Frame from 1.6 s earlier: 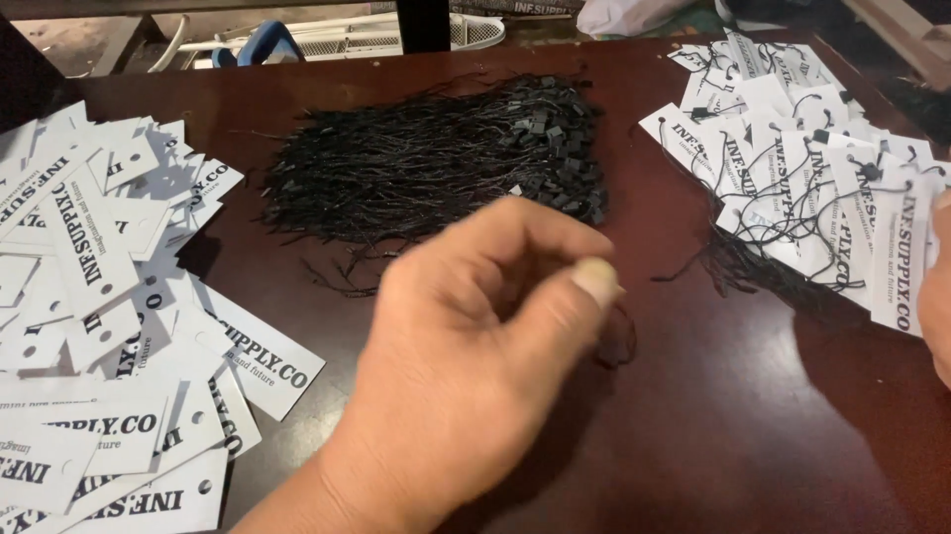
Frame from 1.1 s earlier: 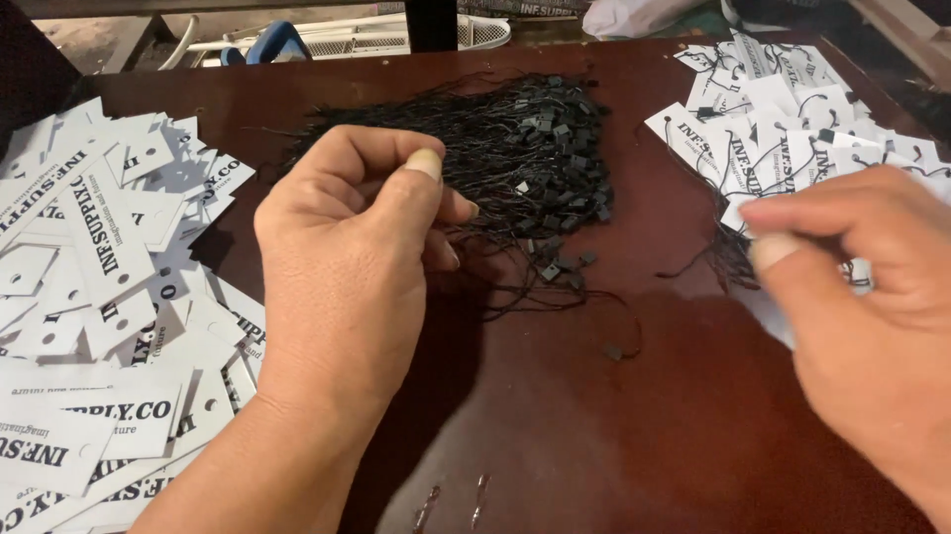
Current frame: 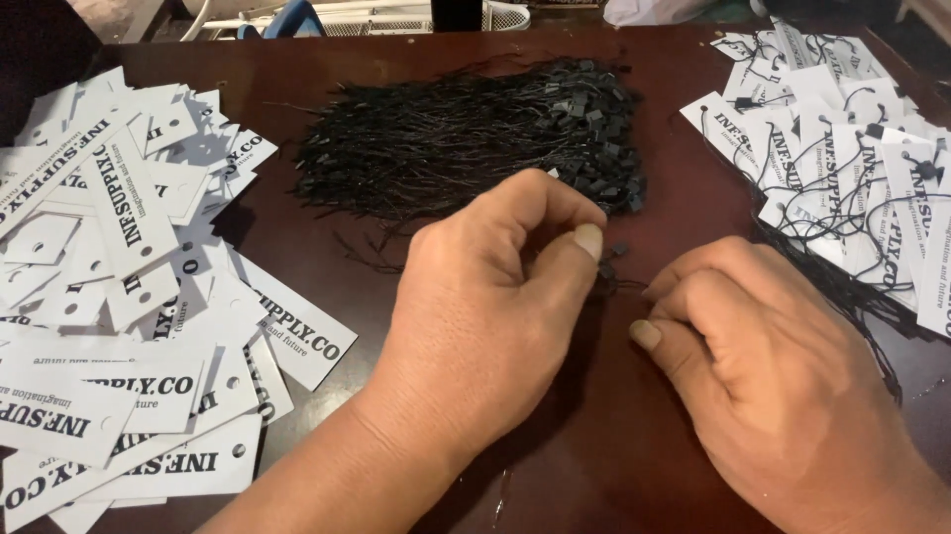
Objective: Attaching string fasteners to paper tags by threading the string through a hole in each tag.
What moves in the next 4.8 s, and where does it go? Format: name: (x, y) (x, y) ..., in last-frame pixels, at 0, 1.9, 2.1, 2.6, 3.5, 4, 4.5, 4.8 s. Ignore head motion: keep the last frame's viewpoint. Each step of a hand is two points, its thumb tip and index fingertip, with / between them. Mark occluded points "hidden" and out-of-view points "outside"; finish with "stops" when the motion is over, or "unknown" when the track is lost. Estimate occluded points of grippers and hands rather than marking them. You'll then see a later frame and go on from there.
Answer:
white printed paper tag: (123, 202) (123, 202) (123, 202) (123, 202) (123, 202) (123, 202) (123, 202) (90, 195)
black string fastener: (627, 288) hidden (643, 306) (591, 274) (604, 265) (606, 276) (597, 262) (592, 265)
white printed paper tag: (59, 169) (59, 169) (59, 169) (59, 169) (59, 169) (59, 169) (28, 139) (12, 124)
left hand: (581, 237)/(599, 252) (518, 195)/(528, 194) (582, 229)/(582, 216) (588, 236)/(592, 186) (587, 235)/(560, 289) (596, 240)/(550, 299) (178, 174)/(102, 196) (197, 206)/(97, 222)
right hand: (655, 319)/(666, 334) (846, 242)/(814, 218) (741, 266)/(729, 219) (588, 288)/(587, 279) (595, 275)/(603, 268) (586, 280)/(606, 284) (609, 271)/(616, 286) (609, 275)/(619, 293)

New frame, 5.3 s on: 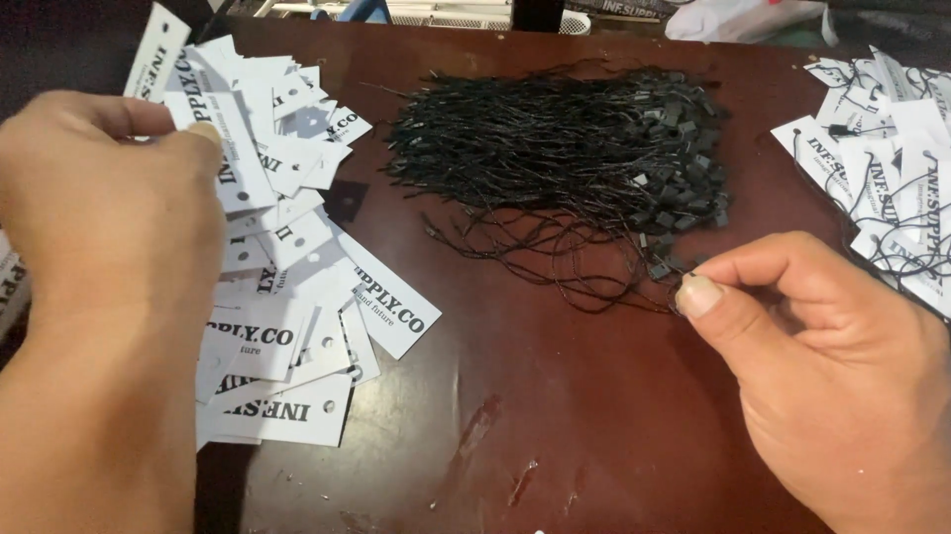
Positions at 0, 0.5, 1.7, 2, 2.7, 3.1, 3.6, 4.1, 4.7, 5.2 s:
white printed paper tag: (220, 148) (256, 154) (742, 266) (775, 283) (792, 378) (845, 383) (786, 338) (787, 320) outside hidden
black string fastener: (687, 282) (691, 277) (702, 266) (695, 265) hidden hidden (722, 236) (663, 219) (837, 252) hidden
white printed paper tag: (155, 56) (148, 44) (75, 195) stops
left hand: (200, 136)/(167, 123) (158, 153)/(202, 76) (659, 288)/(695, 269) (662, 323)/(719, 269) (731, 257)/(727, 284) (727, 238)/(689, 267) (653, 196)/(633, 229) (577, 160)/(546, 183) (743, 280)/(725, 291) outside
right hand: (698, 281)/(702, 290) (699, 280)/(703, 285) (720, 278)/(721, 291) (710, 276)/(715, 297) (736, 269)/(711, 288) (786, 264)/(717, 306) (757, 261)/(738, 274) (770, 253)/(755, 206) (935, 225)/outside unknown

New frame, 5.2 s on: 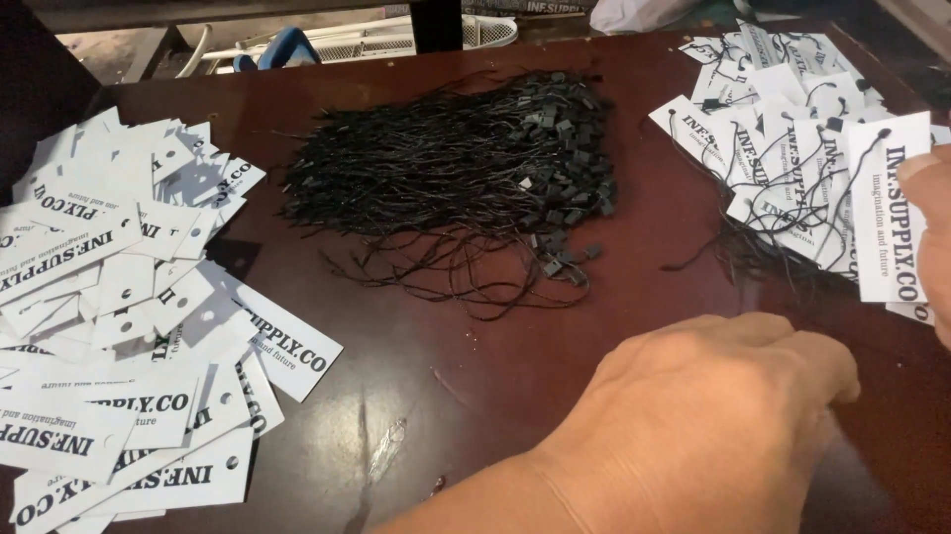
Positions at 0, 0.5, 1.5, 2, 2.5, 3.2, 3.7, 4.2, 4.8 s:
black string fastener: hidden hidden hidden hidden (549, 271) (549, 271) (571, 270) (578, 263) (589, 259)
left hand: (806, 425)/(837, 392) (809, 392)/(803, 359) (742, 305)/(759, 303) (429, 237)/(448, 239) (416, 230)/(441, 233) (437, 250)/(458, 266) (444, 251)/(463, 267) (450, 252)/(466, 266) (595, 276)/(627, 191)

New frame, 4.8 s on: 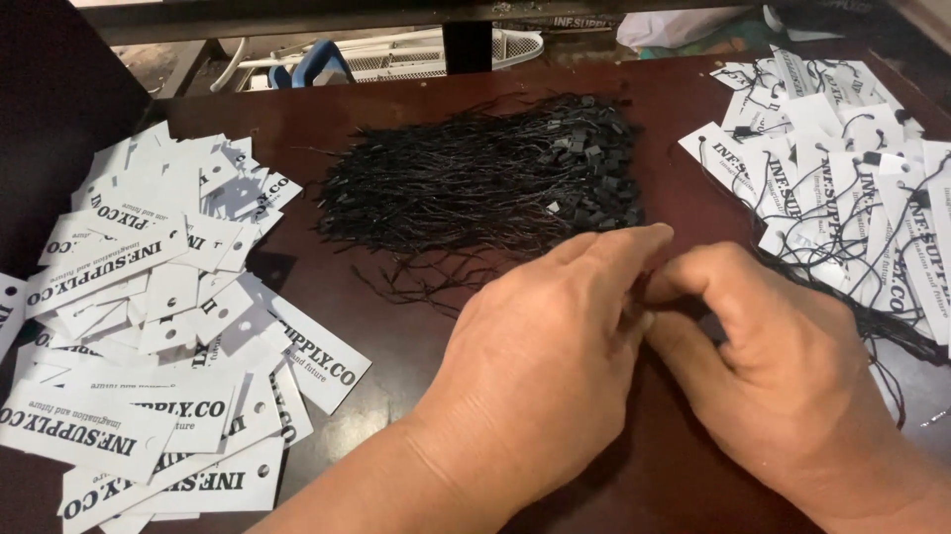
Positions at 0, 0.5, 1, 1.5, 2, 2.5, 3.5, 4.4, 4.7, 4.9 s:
black string fastener: (614, 295) (625, 294) (644, 283) (624, 275) (627, 268) (538, 238) (616, 251) (637, 324) (644, 311) (630, 326)
left hand: (621, 316)/(656, 232) (584, 285)/(586, 287) (631, 297)/(626, 287) (540, 265)/(546, 269) (510, 263)/(514, 278) (524, 240)/(522, 248) (518, 249)/(525, 262) (621, 309)/(627, 214) (460, 247)/(438, 193) (379, 255)/(384, 224)
right hand: (664, 313)/(661, 299) (670, 289)/(682, 273) (678, 269)/(685, 256) (713, 257)/(695, 244) (732, 247)/(717, 234) (698, 263)/(686, 234) (712, 244)/(694, 239) (623, 328)/(629, 322) (661, 298)/(664, 297) (649, 306)/(654, 305)

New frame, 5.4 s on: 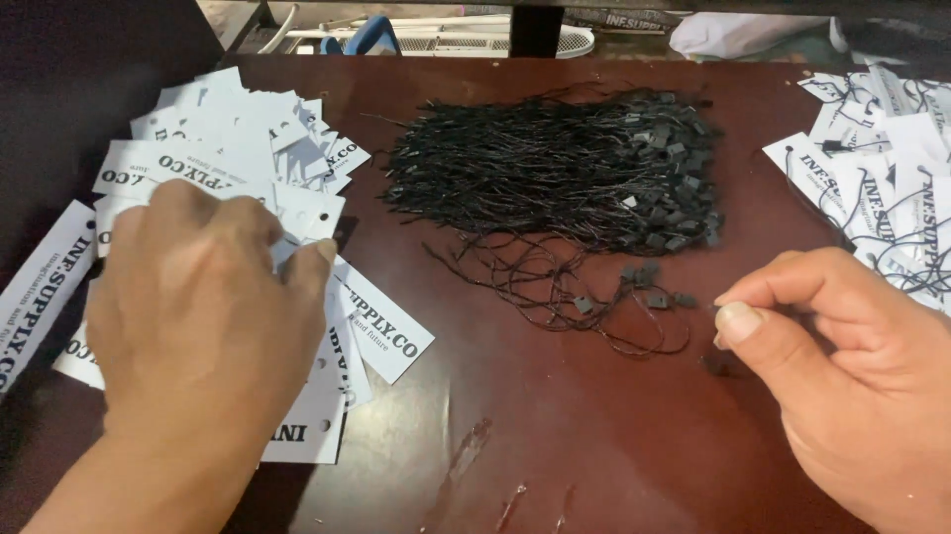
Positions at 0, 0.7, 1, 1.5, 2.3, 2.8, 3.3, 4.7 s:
black string fastener: (716, 334) (715, 336) (715, 334) (715, 336) (713, 331) (710, 329) (710, 329) (754, 276)
white printed paper tag: hidden hidden hidden (255, 233) (268, 204) (227, 158) (404, 251) (666, 290)
white printed paper tag: (245, 203) (239, 191) (239, 191) (272, 166) (303, 167) (361, 190) stops
left hand: (322, 257)/(263, 255) (312, 274)/(278, 264) (259, 291)/(274, 279) (241, 240)/(185, 307) (258, 210)/(211, 315) (209, 196)/(200, 222) (364, 244)/(346, 196) (643, 249)/(606, 193)
right hand: (733, 304)/(731, 311) (734, 306)/(731, 309) (734, 304)/(731, 309) (735, 307)/(734, 308) (732, 302)/(731, 306) (728, 302)/(727, 309) (729, 299)/(730, 305) (759, 276)/(762, 287)

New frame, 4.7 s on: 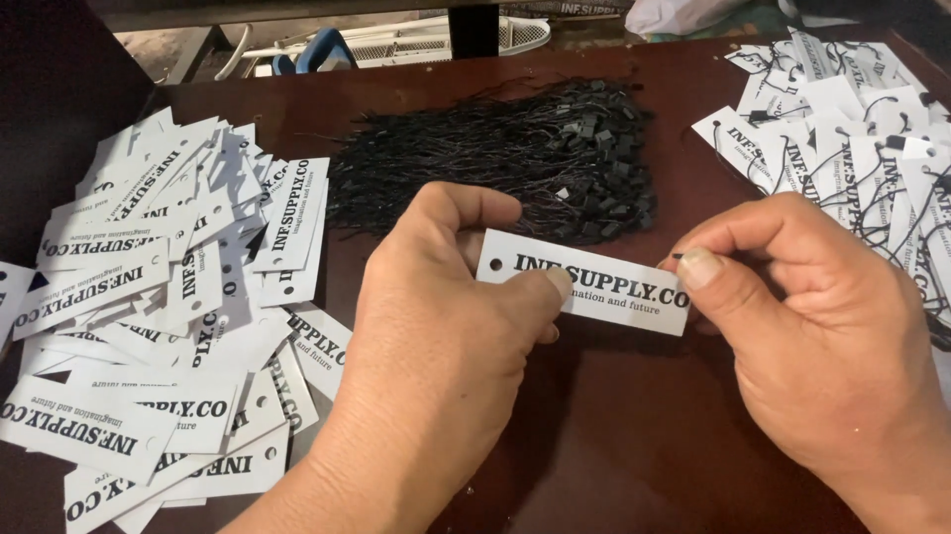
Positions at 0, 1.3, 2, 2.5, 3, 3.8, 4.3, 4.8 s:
black string fastener: (679, 258) (709, 243) (716, 257) (718, 260) hidden hidden hidden hidden
white printed paper tag: (584, 283) (695, 312) (700, 296) (701, 327) (724, 352) (716, 346) (735, 348) (720, 367)
left hand: (555, 246)/(519, 194) (703, 253)/(731, 244) (716, 269)/(729, 244) (710, 270)/(742, 258) (696, 244)/(723, 274) (726, 248)/(720, 243) (702, 248)/(715, 248) (690, 248)/(671, 266)
right hand: (683, 258)/(689, 268) (733, 242)/(720, 254) (735, 234)/(729, 242) (739, 234)/(733, 241) (730, 246)/(728, 259) (728, 252)/(724, 263) (731, 246)/(720, 256) (744, 281)/(696, 280)

